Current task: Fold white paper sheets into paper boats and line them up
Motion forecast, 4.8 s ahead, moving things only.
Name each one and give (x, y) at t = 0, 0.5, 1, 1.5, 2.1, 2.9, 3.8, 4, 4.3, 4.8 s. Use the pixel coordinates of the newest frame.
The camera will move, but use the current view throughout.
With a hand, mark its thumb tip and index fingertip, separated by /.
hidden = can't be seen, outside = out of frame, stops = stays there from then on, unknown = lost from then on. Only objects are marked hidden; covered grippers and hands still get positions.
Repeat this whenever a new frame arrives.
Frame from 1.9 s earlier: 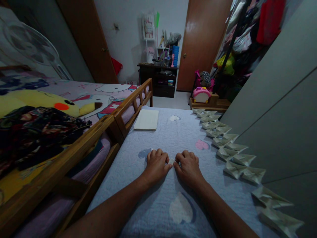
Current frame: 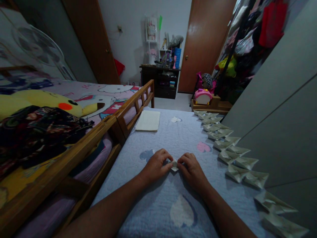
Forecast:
left hand: (172, 164)/(174, 164) (173, 165)/(175, 166) (175, 164)/(176, 168) (175, 160)/(173, 163) (174, 165)/(176, 153) (176, 163)/(172, 171) (177, 167)/(173, 173) (175, 162)/(171, 168) (175, 162)/(170, 169) (174, 164)/(172, 169)
right hand: (179, 164)/(178, 167) (177, 164)/(176, 167) (178, 165)/(178, 168) (177, 167)/(177, 164) (177, 165)/(179, 168) (176, 166)/(176, 174) (177, 164)/(180, 172) (176, 163)/(180, 171) (177, 164)/(181, 173) (179, 163)/(177, 164)

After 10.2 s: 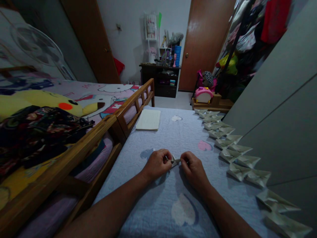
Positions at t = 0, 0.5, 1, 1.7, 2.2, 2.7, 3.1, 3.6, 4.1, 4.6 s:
white folded paper boat: (175, 162) (175, 162) (172, 161) (173, 160) (172, 154) (172, 156) (173, 158) (173, 160) (171, 160) (171, 158)
left hand: (169, 162)/(171, 163) (170, 162)/(172, 163) (167, 161)/(169, 161) (166, 155)/(170, 154) (165, 148)/(163, 145) (175, 160)/(173, 152) (176, 160)/(174, 158) (174, 157)/(171, 159) (169, 150)/(166, 161) (177, 161)/(172, 165)
right hand: (183, 161)/(182, 163) (182, 163)/(176, 163) (181, 163)/(176, 163) (181, 160)/(177, 155) (182, 157)/(181, 160) (180, 160)/(180, 163) (176, 163)/(176, 163) (176, 164)/(178, 168) stops

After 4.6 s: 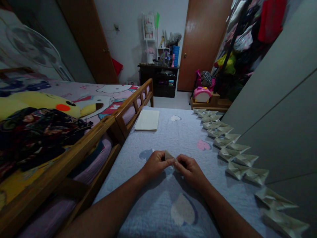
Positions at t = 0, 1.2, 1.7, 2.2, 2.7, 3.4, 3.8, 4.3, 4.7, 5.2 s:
white folded paper boat: (170, 158) (172, 159) (170, 157) (169, 156) (172, 158) (169, 158) (167, 158) (170, 154) (174, 161) (177, 166)
left hand: (176, 161)/(171, 165) (176, 159)/(172, 163) (171, 153)/(168, 159) (169, 149)/(166, 156) (173, 153)/(169, 159) (166, 145)/(166, 150) (160, 141)/(164, 149) (173, 152)/(171, 148) (173, 159)/(176, 151) (175, 166)/(182, 156)
right hand: (174, 163)/(177, 169) (173, 166)/(177, 172) (174, 165)/(177, 175) (174, 164)/(177, 175) (174, 167)/(177, 172) (174, 165)/(177, 176) (173, 167)/(181, 177) (174, 165)/(180, 175) (176, 161)/(178, 172) (175, 162)/(177, 169)

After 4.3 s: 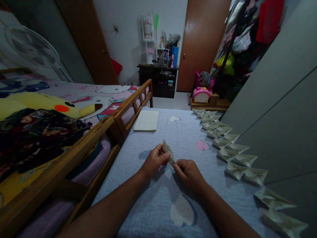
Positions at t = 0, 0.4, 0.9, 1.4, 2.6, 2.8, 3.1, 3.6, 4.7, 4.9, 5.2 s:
white folded paper boat: (169, 154) (174, 161) (176, 167) (176, 166) (174, 167) (174, 167) (174, 167) (173, 165) (172, 165) stops
left hand: (172, 153)/(170, 149) (172, 160)/(175, 151) (174, 166)/(181, 156) (174, 164)/(180, 159) (175, 164)/(177, 157) (176, 164)/(177, 156) (176, 164)/(177, 155) (174, 165)/(177, 154) (175, 162)/(177, 154) stops
right hand: (174, 166)/(179, 175) (175, 161)/(177, 172) (174, 162)/(176, 169) (174, 162)/(175, 168) (177, 163)/(180, 168) (177, 163)/(179, 169) (177, 163)/(180, 169) (178, 164)/(179, 161) (177, 164)/(174, 160) stops

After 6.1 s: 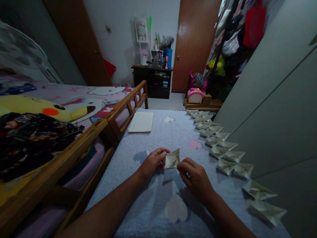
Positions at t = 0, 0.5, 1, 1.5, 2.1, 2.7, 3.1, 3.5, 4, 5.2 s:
white folded paper boat: (172, 159) (216, 173) (225, 180) (230, 183) (237, 185) stops
left hand: (168, 153)/(170, 153) (168, 154)/(169, 153) (169, 158)/(168, 154) (168, 158)/(168, 154) (169, 159)/(168, 155) (169, 160)/(169, 155) (169, 160)/(168, 155) (169, 160)/(169, 156) (169, 160)/(168, 156) (158, 153)/(161, 151)
right hand: (181, 169)/(177, 173) (220, 190)/(214, 187) (229, 195)/(222, 192) (230, 200)/(227, 189) (230, 202)/(230, 188) (230, 206)/(226, 190) (229, 208)/(225, 191) (229, 207)/(226, 192) (230, 208)/(226, 194) (168, 159)/(165, 159)

